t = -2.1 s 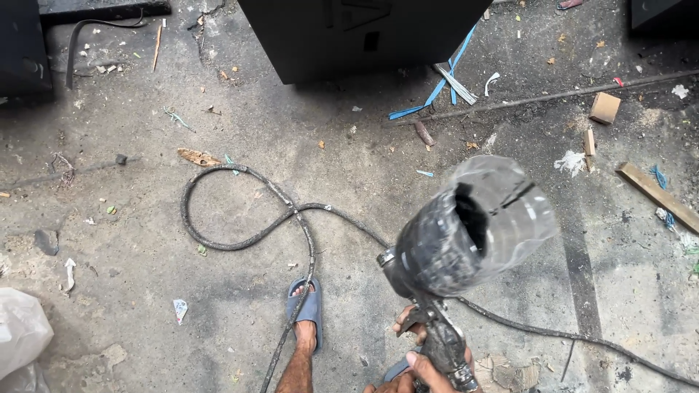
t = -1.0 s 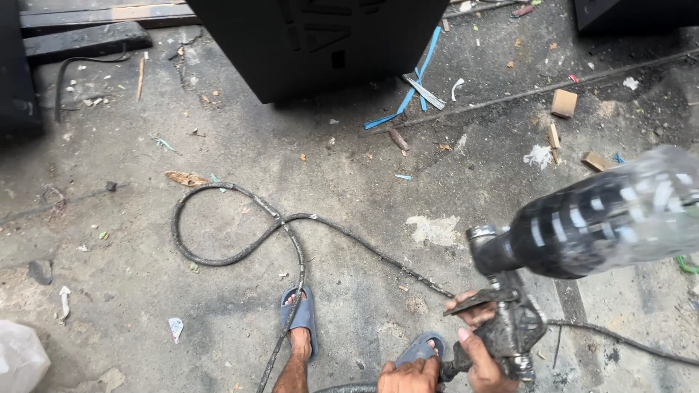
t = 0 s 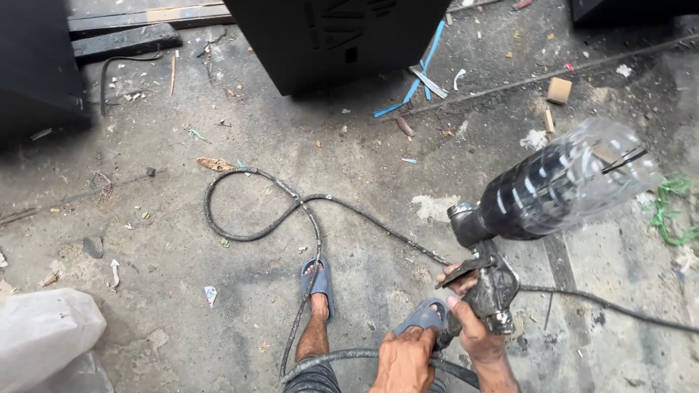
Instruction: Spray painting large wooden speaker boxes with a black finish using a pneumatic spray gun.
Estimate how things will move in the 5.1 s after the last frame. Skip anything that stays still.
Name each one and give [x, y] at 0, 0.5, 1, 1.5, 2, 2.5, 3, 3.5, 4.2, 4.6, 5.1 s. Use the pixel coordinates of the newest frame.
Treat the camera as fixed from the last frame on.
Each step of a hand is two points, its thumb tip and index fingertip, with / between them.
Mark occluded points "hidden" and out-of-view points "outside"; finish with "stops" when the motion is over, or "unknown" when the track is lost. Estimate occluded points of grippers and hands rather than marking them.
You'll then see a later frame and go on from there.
spray gun with plastic bottle cup: [494, 226] [528, 232] [440, 258] [542, 254] [470, 260] [564, 261] [450, 260] [636, 322] [30, 299] [13, 211] [171, 182]
long black air hose: [301, 201] [300, 207] [291, 218] [295, 226] [285, 226] [252, 241] [182, 266] [153, 344] [50, 267] [53, 204] [178, 184]
left hand: [421, 363]/[434, 335] [432, 376]/[441, 358] outside/[429, 389] outside outside outside outside outside outside outside/[35, 319] [110, 306]/[138, 271]
right hand: [452, 296]/[452, 273] [473, 310]/[484, 275] [434, 351]/[431, 337] [489, 340]/[492, 307] [447, 361]/[448, 322] [491, 372]/[512, 323] outside outside outside outside [136, 237]/[139, 224]

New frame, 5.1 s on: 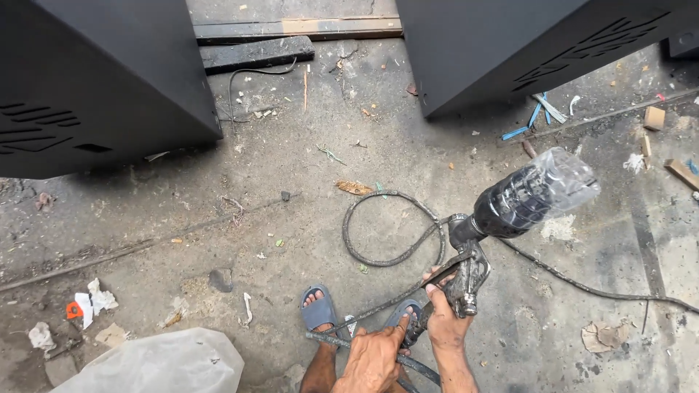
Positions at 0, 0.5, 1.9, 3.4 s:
spray gun with plastic bottle cup: [478, 229] [445, 212] [511, 242] [553, 288]
long black air hose: [437, 225] [421, 229] [438, 217] [452, 232]
left hand: [395, 359]/[407, 318] [382, 321]/[388, 289] [408, 370]/[409, 310] [430, 384]/[431, 364]
right hand: [430, 287]/[433, 273] [413, 259]/[407, 250] [443, 294]/[460, 272] [488, 367]/[492, 345]

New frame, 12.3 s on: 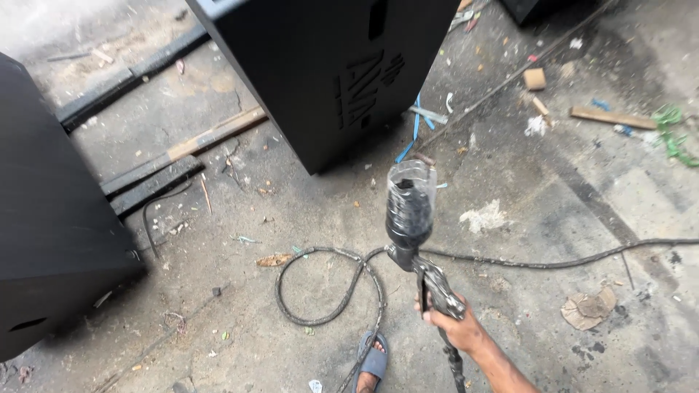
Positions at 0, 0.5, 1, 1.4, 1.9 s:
spray gun with plastic bottle cup: [407, 249] [554, 241] hidden outside [7, 124]
long black air hose: hidden hidden outside outside [222, 325]
right hand: [424, 316]/[415, 299] outside/[521, 364] outside outside [72, 251]/[66, 241]

